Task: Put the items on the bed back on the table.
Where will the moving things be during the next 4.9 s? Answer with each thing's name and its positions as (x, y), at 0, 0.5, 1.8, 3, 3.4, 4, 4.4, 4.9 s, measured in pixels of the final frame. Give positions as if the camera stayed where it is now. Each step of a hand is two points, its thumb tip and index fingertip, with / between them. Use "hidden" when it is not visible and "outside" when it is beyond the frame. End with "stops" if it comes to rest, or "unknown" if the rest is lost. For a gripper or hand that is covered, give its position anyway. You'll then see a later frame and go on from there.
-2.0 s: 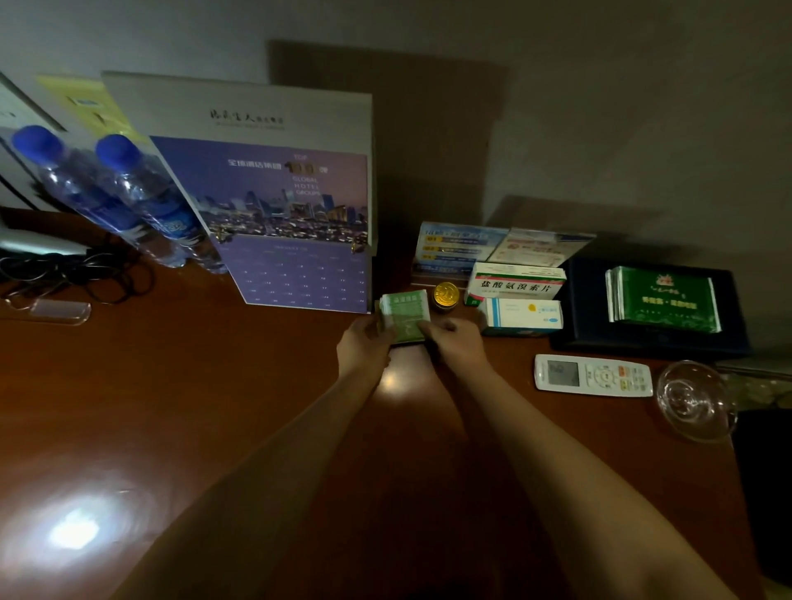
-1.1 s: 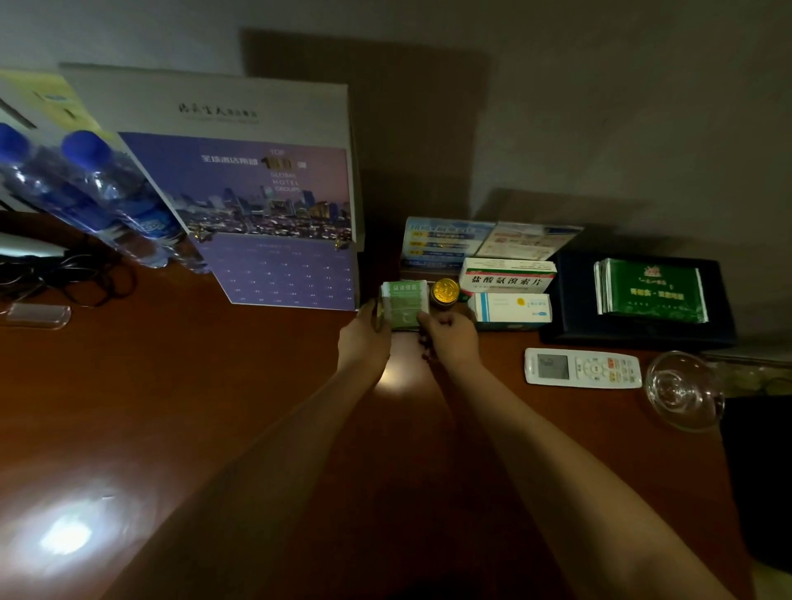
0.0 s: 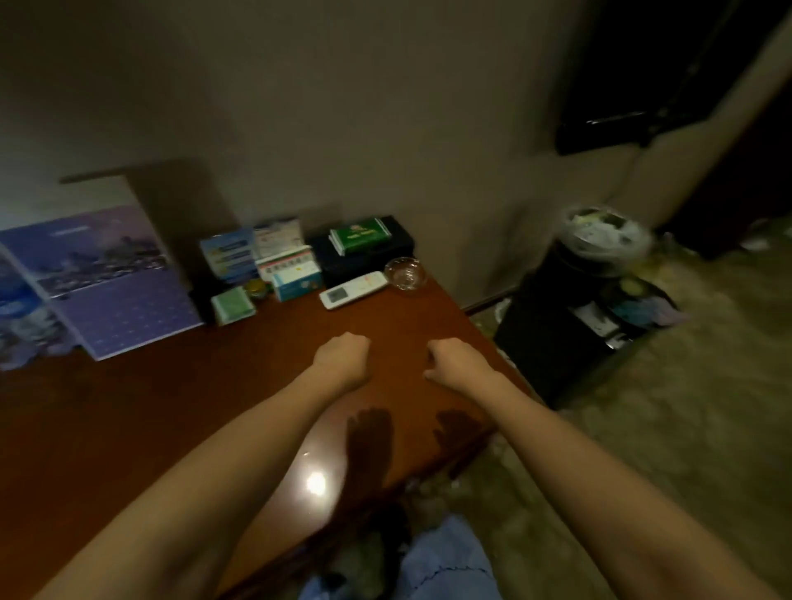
left hand: (371, 365)/(373, 359) (749, 547)/(734, 537) outside outside outside outside unknown
right hand: (428, 373)/(434, 365) outside unknown

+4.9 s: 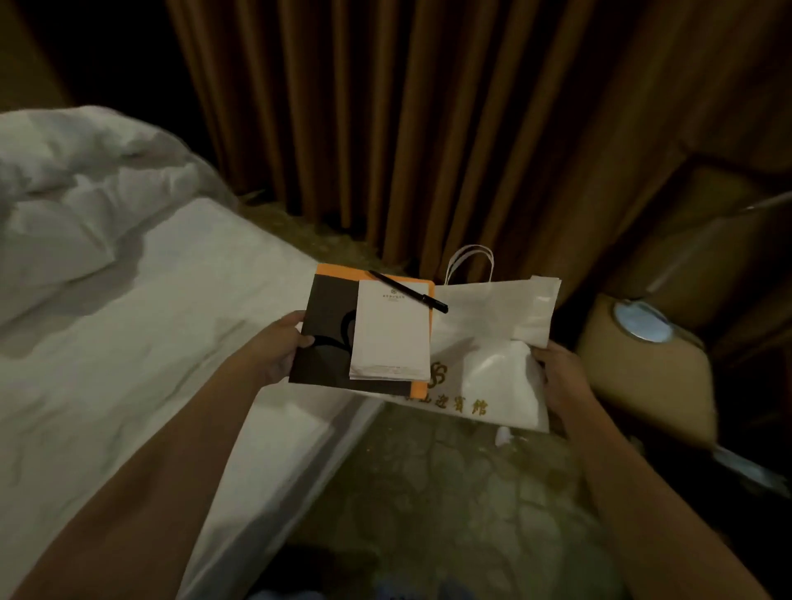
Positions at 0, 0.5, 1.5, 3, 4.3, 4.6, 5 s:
white paper bag: (483, 350) (745, 395) outside outside outside stops
brown and orange folder: (339, 330) (586, 308) outside outside outside stops
white notepad: (391, 330) (642, 329) outside outside outside stops
black pen: (410, 292) (640, 331) outside outside outside outside outside
left hand: (308, 341)/(321, 317) (572, 304)/(585, 291) outside outside outside outside outside
right hand: (527, 350)/(515, 340) outside outside outside outside outside outside

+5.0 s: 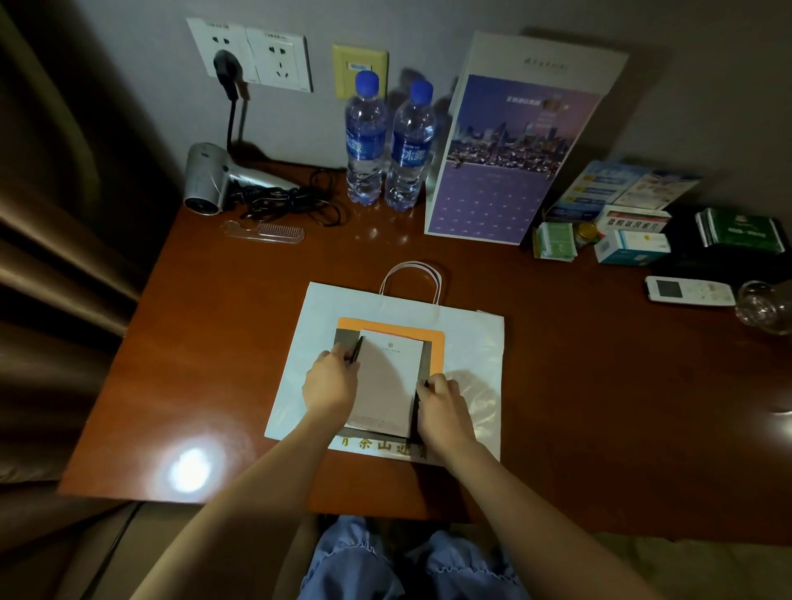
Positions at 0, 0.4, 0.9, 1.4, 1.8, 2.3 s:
black pen: (355, 351) (344, 359) (351, 365) (347, 384) stops
left hand: (353, 359)/(346, 351) (345, 376)/(334, 372) (350, 378)/(338, 372) (287, 398)/(274, 387) (312, 410)/(315, 388) (312, 413)/(324, 386)
right hand: (426, 404)/(417, 376) (426, 401)/(415, 375) (430, 404)/(421, 378) (469, 401)/(475, 371) (449, 404)/(447, 393) (448, 413)/(446, 412)

